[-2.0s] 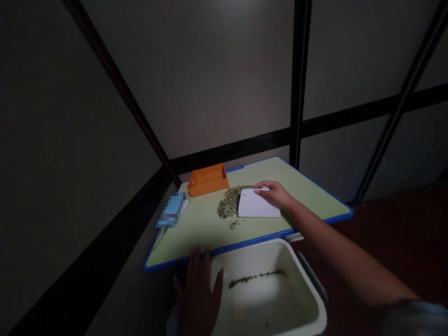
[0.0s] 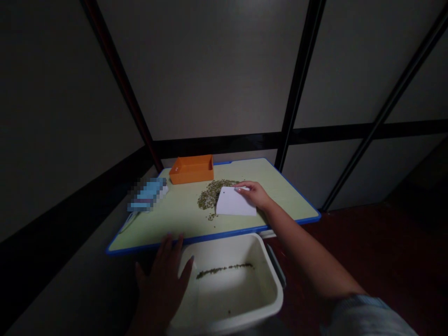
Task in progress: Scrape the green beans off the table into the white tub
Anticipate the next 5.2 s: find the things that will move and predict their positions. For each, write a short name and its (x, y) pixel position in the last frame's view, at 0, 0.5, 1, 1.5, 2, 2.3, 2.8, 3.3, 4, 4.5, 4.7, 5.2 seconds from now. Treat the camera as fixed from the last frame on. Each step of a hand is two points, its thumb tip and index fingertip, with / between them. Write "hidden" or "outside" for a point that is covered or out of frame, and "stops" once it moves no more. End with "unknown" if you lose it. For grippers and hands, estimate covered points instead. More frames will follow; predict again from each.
white plastic scraper: (235, 202) (235, 202) (235, 205) (232, 210) (232, 212) (232, 212) (232, 215) (233, 215) (231, 210) (230, 215) (230, 215) (233, 203)
right hand: (235, 190)/(233, 188) (235, 190)/(232, 189) (234, 191)/(232, 192) (231, 198)/(227, 195) (231, 200)/(227, 196) (232, 200)/(227, 197) (232, 204)/(227, 200) (232, 205)/(226, 198) (232, 199)/(228, 196) (230, 204)/(225, 199) (231, 205)/(225, 200) (236, 192)/(232, 188)

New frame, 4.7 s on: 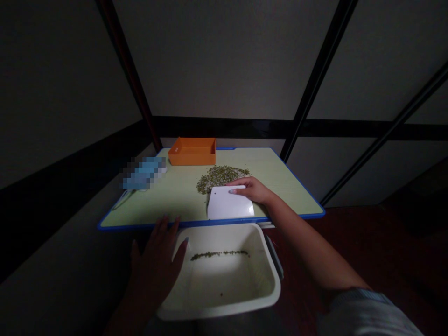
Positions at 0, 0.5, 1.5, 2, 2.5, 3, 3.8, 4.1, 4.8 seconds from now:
white plastic scraper: (230, 203) (233, 191) (234, 194) (233, 194) (233, 194) (235, 193) (233, 194) stops
right hand: (231, 193)/(225, 187) (238, 180)/(234, 175) (237, 183)/(234, 178) (237, 183)/(233, 179) (237, 182)/(234, 177) (239, 181)/(235, 177) (237, 184)/(233, 179) stops

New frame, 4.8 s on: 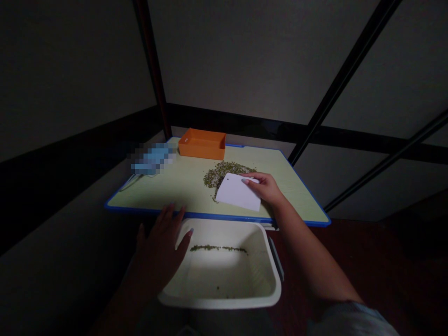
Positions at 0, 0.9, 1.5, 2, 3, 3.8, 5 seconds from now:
white plastic scraper: (238, 191) (237, 191) (233, 192) (230, 194) (231, 199) (231, 198) (240, 175)
right hand: (244, 182)/(240, 177) (243, 182)/(240, 176) (239, 181)/(235, 177) (235, 184)/(231, 179) (234, 189)/(230, 184) (234, 186)/(235, 186) (249, 167)/(254, 174)

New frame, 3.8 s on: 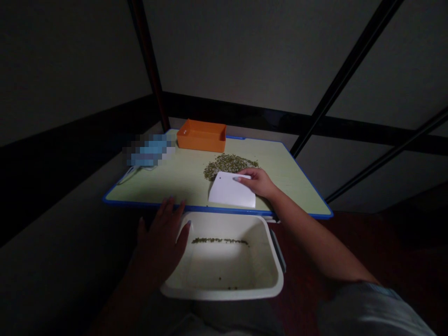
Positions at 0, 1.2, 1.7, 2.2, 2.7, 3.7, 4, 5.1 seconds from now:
white plastic scraper: (232, 190) (241, 167) (228, 173) (240, 169) (240, 172) (242, 171) (240, 174) (238, 177)
right hand: (235, 179)/(236, 178) (251, 159)/(256, 167) (229, 157)/(228, 159) (244, 152)/(243, 155) (242, 157)/(241, 158) (244, 157)/(243, 158) (243, 159)/(241, 160) (240, 161)/(239, 163)

